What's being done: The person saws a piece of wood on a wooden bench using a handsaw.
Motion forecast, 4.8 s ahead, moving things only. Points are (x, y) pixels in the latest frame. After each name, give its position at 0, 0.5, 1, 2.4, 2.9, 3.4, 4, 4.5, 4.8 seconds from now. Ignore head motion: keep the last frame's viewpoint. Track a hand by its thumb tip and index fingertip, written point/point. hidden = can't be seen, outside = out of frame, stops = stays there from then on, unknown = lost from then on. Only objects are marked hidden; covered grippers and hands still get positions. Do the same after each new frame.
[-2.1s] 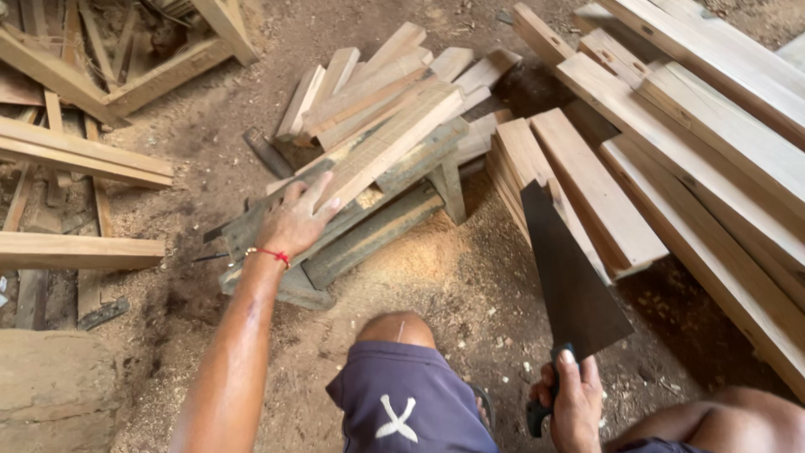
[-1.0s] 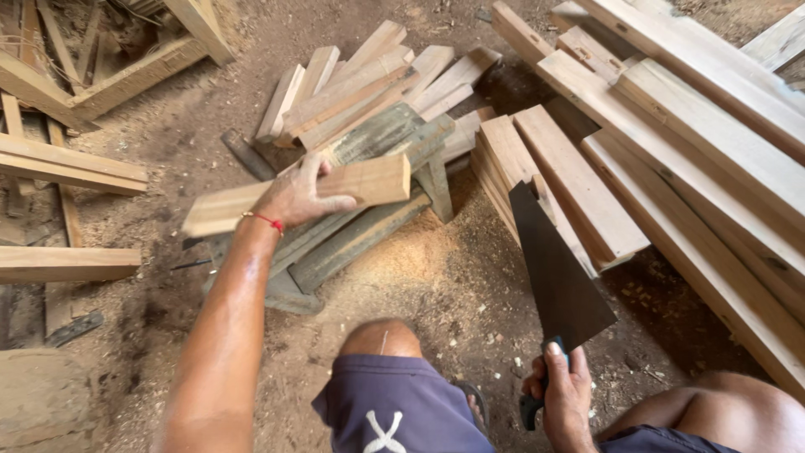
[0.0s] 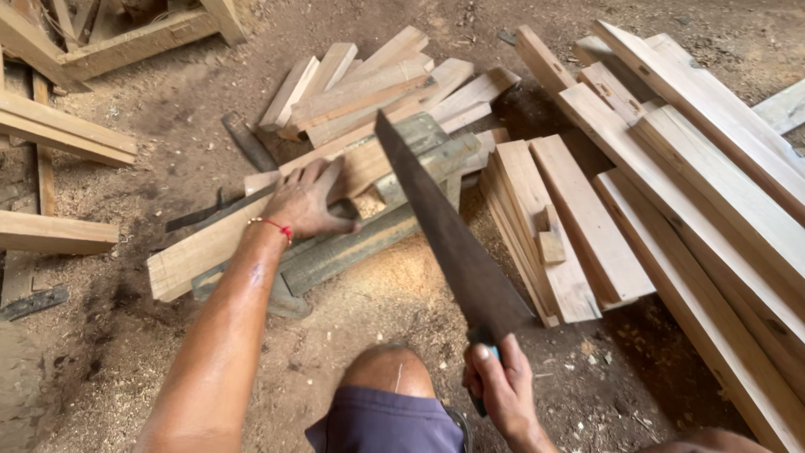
handsaw with dark blade: (459, 258) (420, 241) (410, 239) (393, 211) (433, 257) (417, 233) (382, 190) (433, 253) (375, 173)
right hand: (481, 345)/(479, 349) (447, 324)/(443, 322) (443, 327)/(431, 325) (427, 289)/(419, 303) (470, 339)/(454, 353) (448, 315)/(435, 328) (406, 256)/(407, 249) (461, 332)/(461, 322) (394, 239)/(398, 225)

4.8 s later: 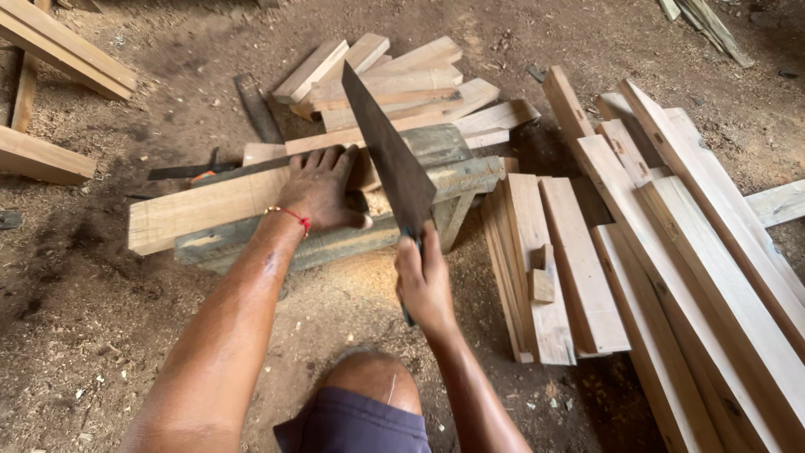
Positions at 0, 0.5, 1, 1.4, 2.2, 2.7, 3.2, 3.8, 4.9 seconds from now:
handsaw with dark blade: (400, 174) (412, 206) (448, 294) (408, 194) (399, 175) (420, 226) (454, 310) (447, 297) (434, 258)
right hand: (405, 246)/(408, 231) (426, 293)/(428, 281) (460, 401)/(466, 364) (415, 274)/(418, 264) (408, 261)/(413, 250) (430, 312)/(419, 314) (462, 416)/(471, 378) (456, 398)/(454, 373) (449, 351)/(454, 332)

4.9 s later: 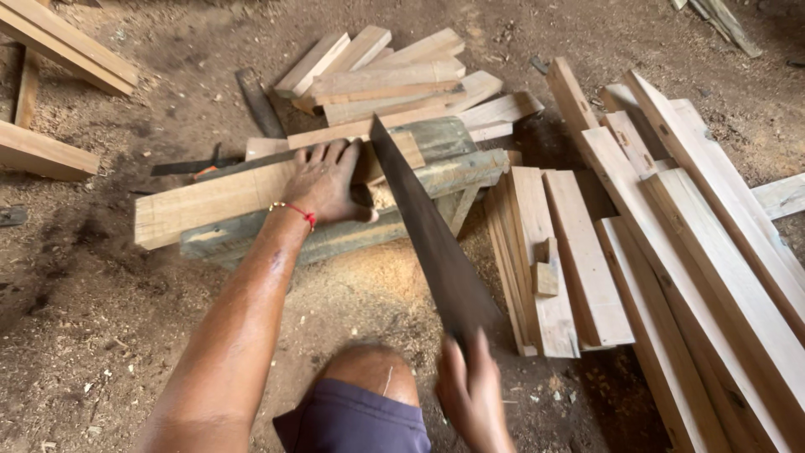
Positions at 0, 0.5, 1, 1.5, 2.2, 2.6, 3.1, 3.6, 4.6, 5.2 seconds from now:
handsaw with dark blade: (438, 252) (457, 305) (418, 215) (407, 178) (403, 171) (452, 293) (407, 170) (421, 217) (436, 263) (415, 206)
right hand: (452, 345)/(457, 326) (467, 405)/(467, 381) (434, 309)/(447, 292) (414, 254)/(421, 242) (410, 250)/(415, 246) (463, 395)/(465, 369) (421, 255)/(424, 244) (439, 300)/(449, 284) (449, 361)/(444, 356) (430, 296)/(428, 289)

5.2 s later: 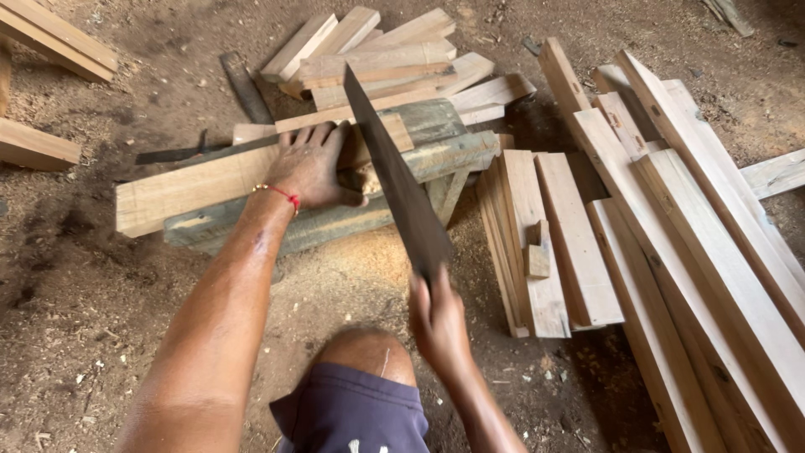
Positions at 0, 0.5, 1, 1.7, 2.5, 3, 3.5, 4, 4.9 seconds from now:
handsaw with dark blade: (405, 193) (446, 276) (438, 269) (445, 274) (446, 280) (428, 252) (499, 317) stops
left hand: (368, 211)/(340, 124) (369, 213)/(342, 126) (369, 213)/(342, 127) (369, 211)/(342, 125) (370, 213)/(344, 124) (370, 213)/(342, 125) (365, 158)/(343, 114) (368, 174)/(340, 119) (359, 158)/(355, 143)
right hand: (422, 282)/(419, 276) (457, 360)/(451, 354) (455, 368)/(447, 366) (464, 368)/(458, 362) (464, 377)/(461, 361) (442, 343)/(430, 365) (499, 411)/(508, 385) (495, 403)/(506, 376) (494, 411)/(504, 384)

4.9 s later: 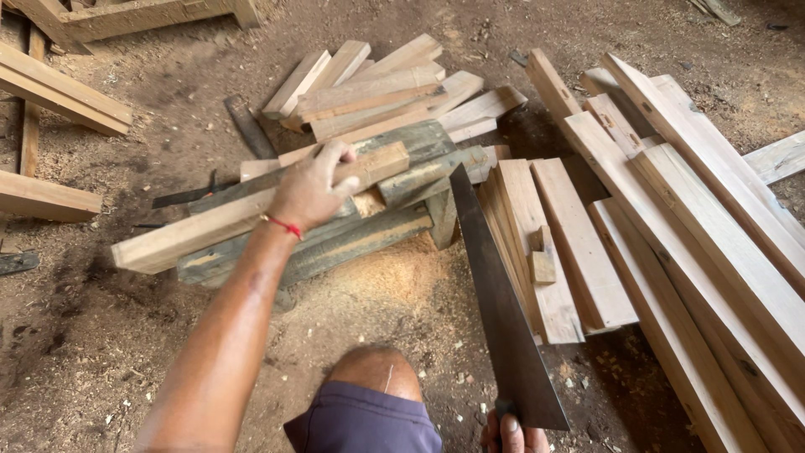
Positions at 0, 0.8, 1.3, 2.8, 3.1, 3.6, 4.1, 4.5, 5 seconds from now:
handsaw with dark blade: (506, 321) (456, 287) (423, 252) (391, 195) (438, 290) (438, 286) (538, 336) stops
left hand: (349, 182)/(344, 167) (368, 229)/(333, 145) (373, 225)/(328, 143) (364, 224)/(327, 149) (368, 225)/(328, 144) (365, 223)/(327, 143) (353, 175)/(329, 141) (361, 187)/(337, 151) (364, 208)/(350, 163)
right hand: (511, 420)/(520, 391) (478, 384)/(474, 359) (445, 333)/(437, 344) (416, 274)/(420, 263) (459, 381)/(454, 375) (463, 385)/(457, 374) (541, 420)/(551, 401) (534, 413)/(539, 391) (533, 407)/(534, 387)

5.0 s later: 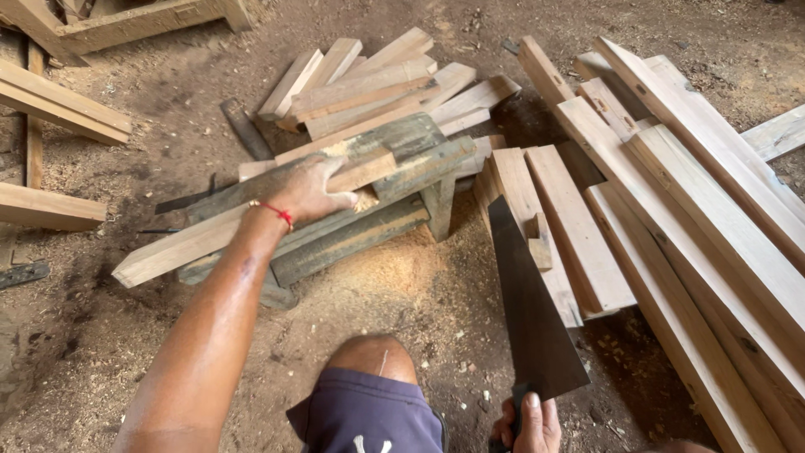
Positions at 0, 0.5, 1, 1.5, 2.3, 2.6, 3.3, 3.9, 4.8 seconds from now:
handsaw with dark blade: (533, 321) (532, 321) (500, 285) (416, 225) (399, 212) (392, 205) (402, 223) (383, 193) (400, 218)
left hand: (356, 204)/(340, 161) (345, 188)/(336, 152) (353, 229)/(335, 148) (358, 225)/(333, 151) (357, 228)/(330, 153) (354, 229)/(330, 156) (352, 225)/(332, 154) (351, 224)/(332, 153) (352, 229)/(320, 153)
right hand: (533, 393)/(534, 374) (532, 394)/(532, 376) (514, 393)/(512, 366) (443, 307)/(437, 312) (426, 291)/(423, 295) (422, 285)/(418, 289) (433, 307)/(427, 305) (412, 277)/(410, 274) (428, 302)/(425, 289)

